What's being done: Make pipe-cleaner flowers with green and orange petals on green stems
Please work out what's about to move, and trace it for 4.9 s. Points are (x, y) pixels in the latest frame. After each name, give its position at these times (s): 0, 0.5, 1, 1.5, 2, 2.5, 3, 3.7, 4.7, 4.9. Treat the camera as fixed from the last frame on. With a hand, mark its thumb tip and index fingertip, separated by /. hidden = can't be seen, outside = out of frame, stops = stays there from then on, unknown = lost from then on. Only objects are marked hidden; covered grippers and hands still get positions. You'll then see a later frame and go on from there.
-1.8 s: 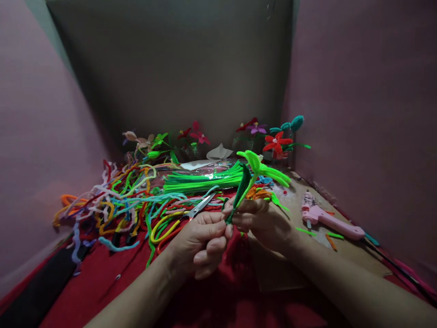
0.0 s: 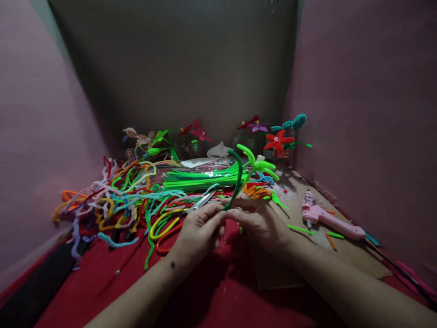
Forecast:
bright green pipe-cleaner flower with dark leaf: (249, 175) (255, 177) (251, 170) (257, 168) (256, 171) (256, 176) (255, 169) (251, 164) (254, 167) (259, 162)
left hand: (228, 215)/(226, 226) (231, 218)/(231, 226) (233, 220)/(234, 232) (232, 220)/(233, 231) (229, 215)/(231, 225) (230, 220)/(231, 226) (232, 219)/(235, 230) (228, 214)/(233, 223) (232, 219)/(236, 221) (233, 224)/(239, 230)

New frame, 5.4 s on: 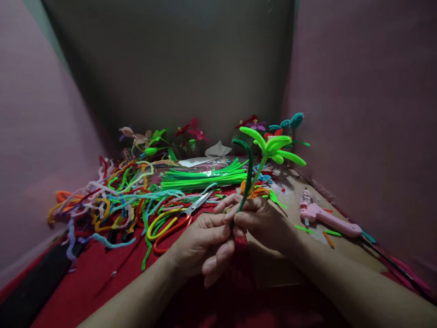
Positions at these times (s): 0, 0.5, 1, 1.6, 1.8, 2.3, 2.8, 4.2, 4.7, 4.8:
bright green pipe-cleaner flower with dark leaf: (262, 164) (253, 160) (257, 157) (223, 180) (215, 179) (207, 188) (206, 190) (221, 176) (222, 182) (220, 178)
left hand: (230, 227)/(240, 236) (230, 215)/(235, 215) (226, 218)/(232, 231) (231, 221)/(220, 228) (227, 221)/(222, 228) (230, 231)/(225, 229) (225, 230)/(234, 213) (229, 223)/(225, 219) (225, 223)/(230, 225) (222, 219)/(228, 219)
right hand: (232, 220)/(224, 224) (229, 211)/(222, 216) (231, 212)/(226, 213) (217, 234)/(218, 237) (217, 241)/(210, 239) (216, 247)/(213, 253) (227, 253)/(223, 264) (222, 235)/(218, 248) (219, 241)/(225, 258) (220, 236)/(226, 256)

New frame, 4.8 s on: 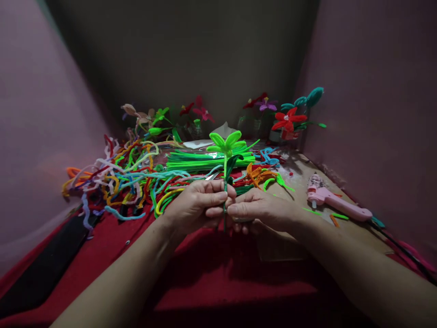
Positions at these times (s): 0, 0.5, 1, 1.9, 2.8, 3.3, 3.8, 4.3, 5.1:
bright green pipe-cleaner flower with dark leaf: (227, 157) (230, 165) (242, 172) stops
scissors with red and yellow handles: (172, 197) (172, 197) (172, 197) hidden (210, 274) (220, 264) (221, 263) (223, 261) (201, 256)
left hand: (229, 196)/(234, 197) (236, 197)/(239, 197) (222, 184)/(221, 190) unknown
right hand: (227, 212)/(231, 231) (236, 209)/(239, 219) (247, 207)/(249, 217) (245, 202)/(250, 214) (242, 201)/(246, 207) (241, 201)/(248, 201) (245, 201)/(245, 214) (241, 210)/(246, 212) (244, 197)/(244, 198)

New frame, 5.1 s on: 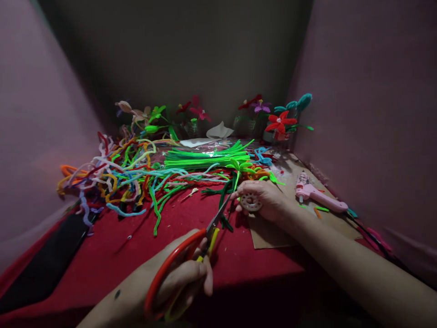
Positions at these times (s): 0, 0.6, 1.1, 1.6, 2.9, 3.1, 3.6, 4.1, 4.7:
scissors with red and yellow handles: (201, 246) (176, 196) stops
small clear spool of thread: (251, 201) (253, 209) (255, 208) (271, 197) (279, 200) (279, 201) (279, 203) (279, 206) (284, 206)
left hand: (206, 267)/(207, 282) (226, 194)/(226, 196) (240, 196)/(240, 203) (239, 201)/(243, 203) (271, 195)/(268, 194) (271, 196)/(272, 195) (261, 194)/(263, 199) (265, 201)/(274, 195) (268, 209)/(264, 213)
right hand: (240, 193)/(240, 194) (238, 199)/(238, 204) (246, 195)/(243, 202) (266, 183)/(260, 190) (268, 207)/(273, 179) (268, 209)/(273, 178) (267, 211)/(274, 178) (267, 212)/(272, 179) (270, 215)/(282, 181)

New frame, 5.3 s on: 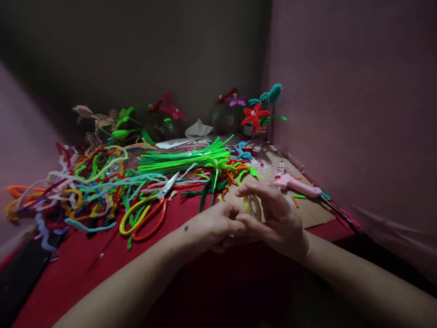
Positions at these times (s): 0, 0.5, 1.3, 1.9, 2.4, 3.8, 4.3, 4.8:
bright green pipe-cleaner flower with dark leaf: (216, 170) (216, 170) (188, 153) (187, 148) (173, 148) (181, 167) (205, 149) (208, 151)
left hand: (245, 226)/(241, 226) (214, 198)/(209, 205) (210, 178)/(202, 184) (209, 182)/(202, 190) (209, 183)/(209, 185) (197, 177)/(196, 177) (194, 175)/(191, 158) (190, 175)/(195, 169)
right hand: (243, 216)/(248, 187) (239, 204)/(238, 204) (212, 206)/(208, 197) (208, 193)/(211, 200) (211, 197)/(215, 198) (207, 192)/(209, 191) (216, 181)/(219, 181) (216, 181)/(217, 186)

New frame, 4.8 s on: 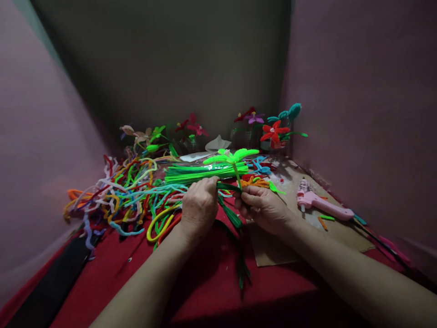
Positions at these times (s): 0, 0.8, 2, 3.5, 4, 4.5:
bright green pipe-cleaner flower with dark leaf: (234, 166) (230, 170) (231, 182) (248, 193) (254, 198) (248, 198)
left hand: (215, 187)/(219, 181) (193, 168)/(199, 171) (245, 202)/(251, 203) (218, 196)/(218, 215) (228, 214)/(240, 242) (208, 206)/(211, 228)
right hand: (241, 195)/(241, 199) (242, 185)/(239, 188) (242, 195)/(238, 198) (246, 205)/(247, 210) (252, 218)/(247, 216) (250, 208)/(249, 213)

